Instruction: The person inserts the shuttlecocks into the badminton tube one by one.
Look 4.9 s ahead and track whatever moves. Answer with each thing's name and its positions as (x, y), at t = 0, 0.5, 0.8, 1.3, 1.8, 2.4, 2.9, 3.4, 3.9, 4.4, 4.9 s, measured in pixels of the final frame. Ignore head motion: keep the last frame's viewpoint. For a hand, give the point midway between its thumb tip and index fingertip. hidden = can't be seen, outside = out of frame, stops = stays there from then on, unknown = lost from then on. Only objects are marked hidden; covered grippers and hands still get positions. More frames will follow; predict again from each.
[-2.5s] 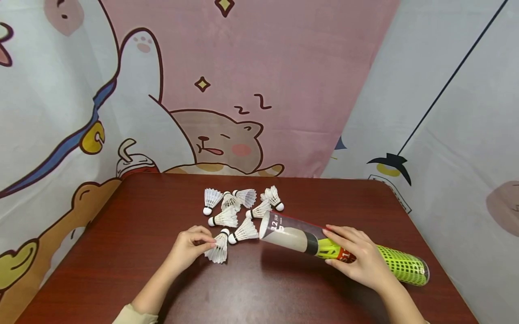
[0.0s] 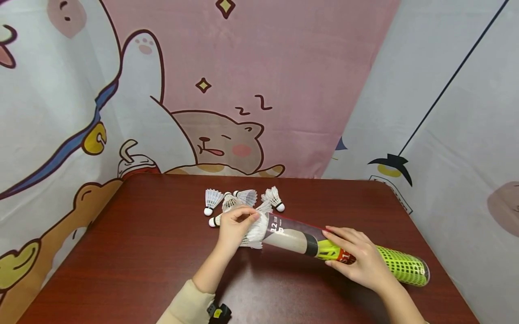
white feather shuttlecock: (216, 221) (216, 221) (216, 221) (216, 221) (216, 221) (216, 221) (216, 221) (227, 219) (221, 224) (217, 230) (222, 217)
left hand: (264, 214) (270, 222) (272, 224) (271, 226) (262, 219) (242, 211) (238, 214) (234, 214) (230, 214) (222, 219) (217, 214)

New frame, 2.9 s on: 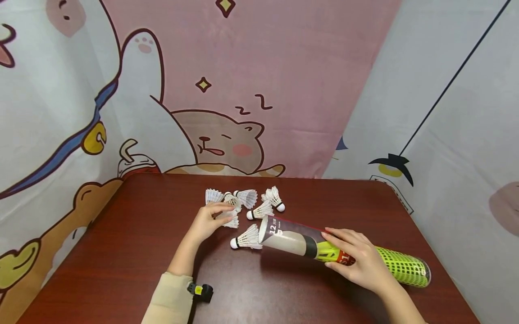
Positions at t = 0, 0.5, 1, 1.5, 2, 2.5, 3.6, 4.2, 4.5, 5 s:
white feather shuttlecock: (230, 220) (226, 221) (220, 226) (216, 232) (221, 219) (229, 205) (260, 217) (266, 218) (266, 219) (266, 223)
left hand: (238, 214) (234, 214) (230, 215) (222, 219) (217, 214) (219, 204) (251, 219) (263, 224) (266, 227) (270, 233)

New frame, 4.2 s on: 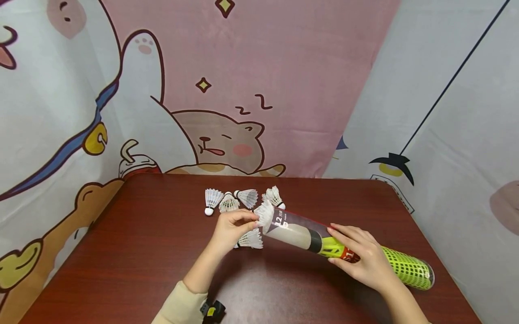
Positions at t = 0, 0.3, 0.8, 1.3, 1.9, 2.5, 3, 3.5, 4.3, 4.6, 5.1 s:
left hand: (263, 224) (267, 226) (271, 233) (271, 239) (254, 218) (230, 201) (229, 200) (229, 200) (225, 201) stops

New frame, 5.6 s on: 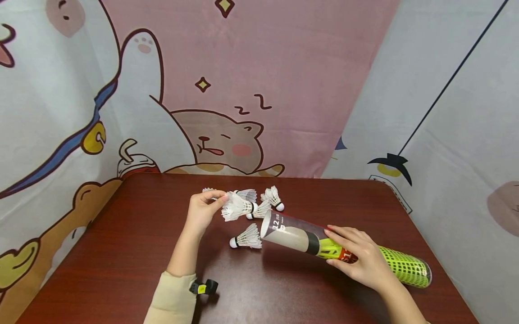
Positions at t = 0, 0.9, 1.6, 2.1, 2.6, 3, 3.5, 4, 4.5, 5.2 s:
white feather shuttlecock: (238, 207) (255, 225) (262, 228) (261, 232) hidden hidden hidden hidden hidden hidden
bluish-white feather shuttlecock: (208, 191) (208, 191) (208, 191) (208, 191) (208, 191) (208, 191) (208, 191) (208, 191) (211, 198) (211, 203)
left hand: (232, 198) (256, 212) (270, 219) (273, 223) (272, 219) (252, 205) (221, 188) (215, 186) (212, 189) (208, 197)

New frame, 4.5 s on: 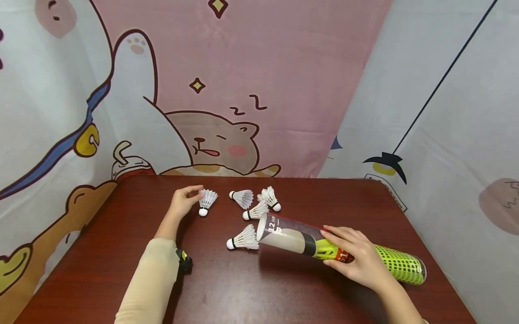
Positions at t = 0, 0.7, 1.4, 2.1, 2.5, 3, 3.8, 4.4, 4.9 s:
bluish-white feather shuttlecock: (206, 201) (206, 205) (211, 200) (222, 207) (233, 218) (244, 226) (253, 234) (252, 236) hidden
left hand: (208, 191) (204, 199) (207, 198) (216, 208) (227, 221) (240, 231) (259, 236) (264, 239) (266, 238)

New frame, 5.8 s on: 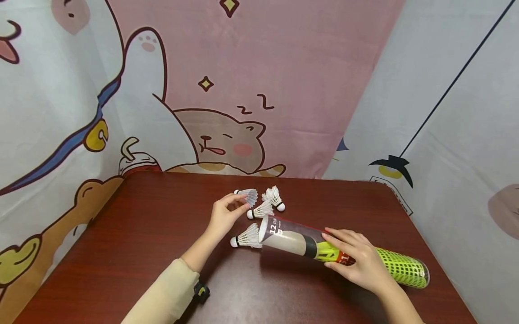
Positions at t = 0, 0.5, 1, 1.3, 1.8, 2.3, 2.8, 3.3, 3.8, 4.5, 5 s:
bluish-white feather shuttlecock: (249, 196) (249, 196) (249, 197) (249, 197) (246, 196) (243, 196) (242, 200) (242, 200) (241, 210) (249, 231) (255, 233)
left hand: (254, 203) (251, 195) (253, 195) (254, 195) (248, 195) (243, 194) (242, 193) (241, 192) (239, 201) (248, 220) (258, 224)

